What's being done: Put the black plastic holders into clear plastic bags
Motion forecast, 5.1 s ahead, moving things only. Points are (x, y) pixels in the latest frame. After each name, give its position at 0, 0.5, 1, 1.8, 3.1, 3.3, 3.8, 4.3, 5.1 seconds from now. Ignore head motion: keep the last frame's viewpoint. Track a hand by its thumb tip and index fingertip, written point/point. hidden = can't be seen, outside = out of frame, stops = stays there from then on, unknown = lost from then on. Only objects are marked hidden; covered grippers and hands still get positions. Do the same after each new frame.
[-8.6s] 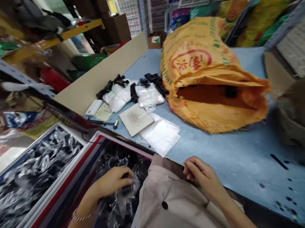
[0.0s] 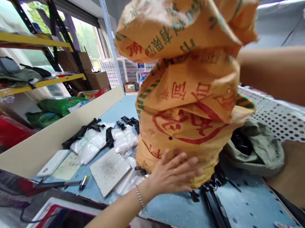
yellow woven sack: (188, 101) (169, 109) (166, 110) stops
pile of black plastic holders: (210, 193) (210, 193) (180, 154) (177, 142) stops
pair of black plastic holders: hidden hidden hidden hidden outside (179, 219) (180, 200) (180, 179) (200, 193)
left hand: (187, 178)/(195, 161) (175, 123)/(176, 117) (180, 214)/(191, 196) (176, 163)/(179, 146) (192, 222)/(191, 222) (175, 198)/(174, 196) (177, 190)/(172, 181) (179, 179)/(172, 170) (158, 180)/(157, 176)

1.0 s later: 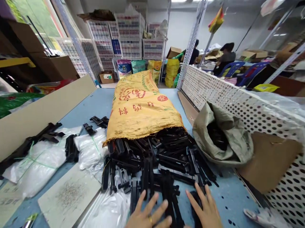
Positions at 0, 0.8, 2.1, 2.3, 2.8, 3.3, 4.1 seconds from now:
pile of black plastic holders: (160, 161) (155, 147) (154, 151) stops
pair of black plastic holders: hidden hidden outside outside outside (153, 224) outside
left hand: outside/(172, 213) (156, 168)/(159, 148) outside outside/(153, 218) (156, 209)/(151, 196) (156, 202)/(150, 186) (134, 202)/(134, 193)
right hand: (186, 219)/(188, 191) (162, 153)/(163, 144) outside outside (158, 205)/(160, 200) (173, 226)/(165, 209) (155, 178)/(157, 173)

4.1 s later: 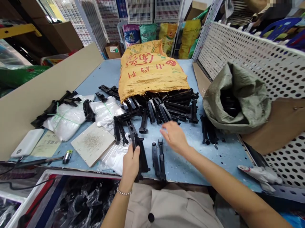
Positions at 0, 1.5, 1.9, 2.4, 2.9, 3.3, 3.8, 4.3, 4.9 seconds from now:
pair of black plastic holders: (139, 155) (150, 162) (174, 157) stops
pair of black plastic holders: hidden hidden (149, 159) (164, 159) stops
pair of black plastic holders: hidden hidden hidden (164, 143) (152, 154) (145, 158) hidden hidden hidden
pair of black plastic holders: hidden hidden hidden hidden hidden hidden (167, 152) (163, 157) (152, 159)
left hand: (141, 147)/(142, 144) (142, 140)/(147, 142) (145, 149)/(142, 141) (167, 148)/(158, 132) (151, 145)/(150, 138) (141, 152)/(138, 144) (160, 149)/(162, 136) (168, 154)/(162, 142) (150, 144)/(145, 138)
right hand: (160, 134)/(162, 132) (155, 189)/(162, 180) (173, 122)/(172, 119) (176, 142)/(174, 148) (158, 170)/(163, 171) (179, 118)/(177, 116) (172, 153)/(167, 158) (169, 149)/(170, 146) (161, 176)/(166, 174)

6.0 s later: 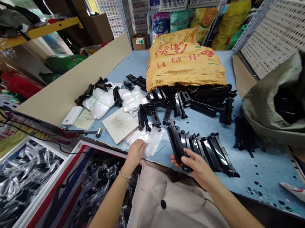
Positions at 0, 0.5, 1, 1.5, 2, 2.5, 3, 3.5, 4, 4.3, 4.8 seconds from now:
pair of black plastic holders: (187, 143) (187, 143) (187, 143) (187, 143) (187, 143) (187, 143) (178, 144) (171, 145) (158, 144) (168, 143) (166, 158)
pair of black plastic holders: (177, 146) (155, 142) (157, 139) (157, 155) (152, 156) (117, 177) hidden hidden hidden hidden hidden
clear plastic bag: (152, 142) (147, 145) (146, 147) (151, 139) (144, 142) (123, 168) hidden hidden hidden hidden hidden
clear plastic bag: hidden hidden hidden hidden hidden hidden (152, 147) (156, 144) (150, 144) (155, 145) (154, 138)
left hand: (147, 145)/(147, 148) (145, 143)/(144, 146) (138, 146)/(143, 145) (141, 151)/(148, 138) (139, 156)/(142, 140) (117, 181)/(120, 176) (151, 156)/(148, 155) (153, 148)/(153, 151) (152, 147)/(154, 149) (147, 147)/(150, 147) (149, 148)/(152, 136)
right hand: (182, 157)/(176, 155) (160, 149)/(157, 150) (158, 147)/(155, 147) (164, 153)/(157, 163) (159, 152)/(155, 161) (161, 167)/(155, 158) (177, 153)/(180, 139) (172, 153)/(167, 150) (163, 154)/(160, 152) (170, 149)/(167, 150) (175, 167)/(173, 168)

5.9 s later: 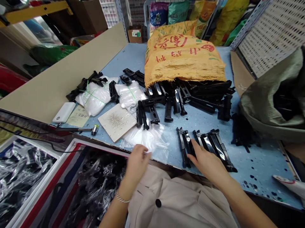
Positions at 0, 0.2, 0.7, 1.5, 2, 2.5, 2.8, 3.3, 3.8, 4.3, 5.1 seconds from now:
pair of black plastic holders: (208, 144) (208, 144) (208, 144) (208, 144) (208, 144) (208, 144) (205, 150) (199, 148) (177, 136) (182, 164) (123, 179)
pair of black plastic holders: (186, 147) (186, 147) (168, 146) (170, 156) (172, 149) (118, 170) hidden hidden hidden hidden hidden
clear plastic bag: (155, 146) (157, 140) (161, 140) (158, 136) (156, 136) (112, 163) (93, 167) hidden hidden hidden hidden
clear plastic bag: hidden hidden hidden hidden hidden hidden (162, 146) (154, 137) (159, 141) (163, 140) (117, 164)
left hand: (149, 155)/(147, 153) (162, 151)/(163, 153) (158, 150)/(156, 153) (150, 151)/(155, 134) (153, 158)/(161, 145) (121, 176)/(124, 164) (126, 155)/(125, 148) (159, 145)/(159, 147) (156, 145)/(156, 148) (155, 149)/(160, 138) (125, 185)/(131, 172)
right hand: (192, 154)/(192, 141) (191, 153)/(189, 144) (167, 154)/(161, 148) (174, 162)/(173, 165) (171, 153)/(167, 156) (184, 156)/(181, 153) (207, 155)/(206, 146) (206, 158)/(205, 153) (174, 148)/(173, 148) (188, 171)/(186, 174) (159, 145)/(155, 135)

